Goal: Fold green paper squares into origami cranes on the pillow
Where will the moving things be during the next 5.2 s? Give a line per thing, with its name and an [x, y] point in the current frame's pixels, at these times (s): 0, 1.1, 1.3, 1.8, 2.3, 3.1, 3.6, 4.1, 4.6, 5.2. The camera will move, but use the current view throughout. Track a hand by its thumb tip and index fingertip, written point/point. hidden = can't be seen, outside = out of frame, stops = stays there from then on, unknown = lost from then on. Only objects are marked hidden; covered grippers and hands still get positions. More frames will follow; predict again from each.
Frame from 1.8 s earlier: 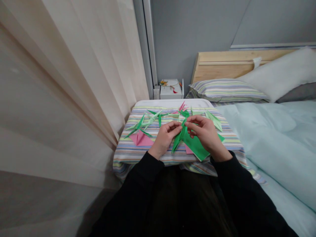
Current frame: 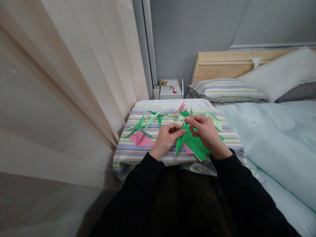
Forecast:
partly folded green paper crane: [181, 136] [187, 130] [189, 132] [189, 132] [189, 127] [185, 130] stops
left hand: [189, 132]/[183, 132] [187, 130]/[181, 129] [188, 132]/[182, 131] [189, 134]/[181, 135] [191, 134]/[185, 131] [186, 129]/[183, 129] [186, 130]/[182, 130] [186, 129]/[180, 125] [186, 129]/[182, 128] [185, 128]/[182, 123]
right hand: [184, 119]/[186, 124] [188, 131]/[191, 130] [191, 134]/[196, 133] [191, 130]/[197, 133] [190, 128]/[201, 121] [185, 127]/[187, 129] [183, 128]/[189, 125] [184, 128]/[190, 123] [183, 130]/[189, 128] [184, 124]/[191, 120]

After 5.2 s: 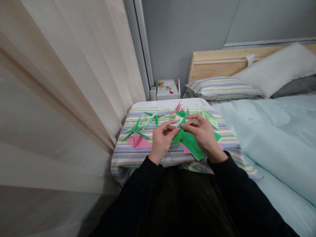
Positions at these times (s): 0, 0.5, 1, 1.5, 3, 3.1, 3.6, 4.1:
left hand: [181, 129]/[178, 123] [186, 132]/[182, 133] [184, 132]/[177, 127] [182, 131]/[175, 126] [181, 129]/[177, 131] [180, 128]/[174, 133] [178, 126]/[173, 131] [174, 123]/[172, 128]
right hand: [180, 124]/[187, 120] [177, 129]/[182, 123] [188, 116]/[192, 115] [180, 128]/[183, 130] [180, 133]/[184, 137] [179, 132]/[182, 137] stops

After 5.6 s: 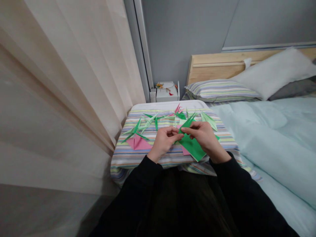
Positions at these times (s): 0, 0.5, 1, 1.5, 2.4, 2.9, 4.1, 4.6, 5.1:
partly folded green paper crane: [185, 126] [183, 126] [177, 132] [174, 132] [180, 136] [181, 136] stops
left hand: [187, 136]/[181, 135] [184, 134]/[178, 134] [178, 126]/[176, 129] [175, 124]/[172, 130] [180, 133]/[180, 129] [181, 135]/[181, 131] [184, 134]/[178, 131] stops
right hand: [180, 128]/[188, 134] [194, 105]/[197, 109] [176, 128]/[181, 134] [175, 148]/[179, 153] [182, 135]/[184, 133] [184, 132]/[186, 135] [181, 134]/[189, 132] [182, 134]/[185, 129] [182, 133]/[186, 136]

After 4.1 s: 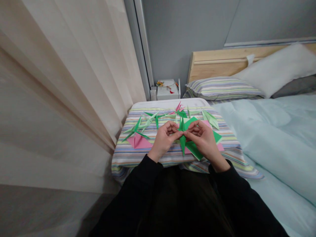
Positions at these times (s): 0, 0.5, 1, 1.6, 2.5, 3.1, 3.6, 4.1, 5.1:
left hand: [185, 133]/[178, 129] [185, 133]/[179, 129] [186, 133]/[180, 130] [171, 120]/[180, 127] [185, 132]/[182, 127] [186, 133]/[180, 132] [184, 133]/[180, 125] [183, 133]/[181, 127] [180, 131]/[179, 129]
right hand: [182, 133]/[189, 130] [183, 133]/[186, 128] [183, 132]/[187, 135] [189, 128]/[185, 130] [185, 133]/[186, 130] [186, 132]/[184, 132] [186, 129]/[188, 125] [184, 134]/[186, 132] [182, 138]/[183, 132]

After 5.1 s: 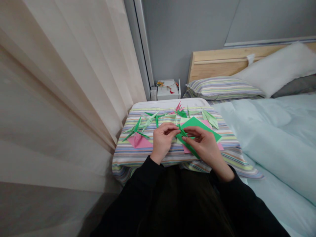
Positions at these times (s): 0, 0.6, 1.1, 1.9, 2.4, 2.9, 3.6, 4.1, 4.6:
right hand: [182, 137]/[183, 131] [181, 134]/[185, 132] [182, 135]/[184, 135] [181, 130]/[187, 127] [181, 129]/[182, 134] [180, 133]/[181, 132] [182, 132]/[183, 134] [180, 130]/[182, 135] [180, 136]/[182, 137]

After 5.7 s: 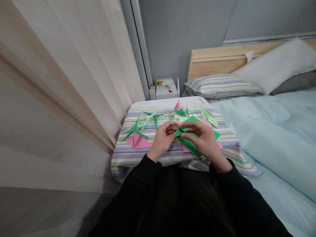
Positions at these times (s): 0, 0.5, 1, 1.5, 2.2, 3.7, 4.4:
partly folded green paper crane: [180, 132] [180, 136] [180, 138] [185, 132] [181, 136] [179, 137] [178, 139]
left hand: [185, 135]/[179, 127] [183, 133]/[178, 128] [181, 135]/[181, 129] [187, 136]/[182, 127] [184, 132]/[181, 132] [182, 130]/[179, 135] [184, 132]/[181, 136]
right hand: [180, 134]/[182, 127] [182, 131]/[181, 130] [181, 132]/[179, 134] [184, 119]/[189, 129] [180, 128]/[184, 132] [181, 131]/[186, 122] [184, 132]/[185, 131]

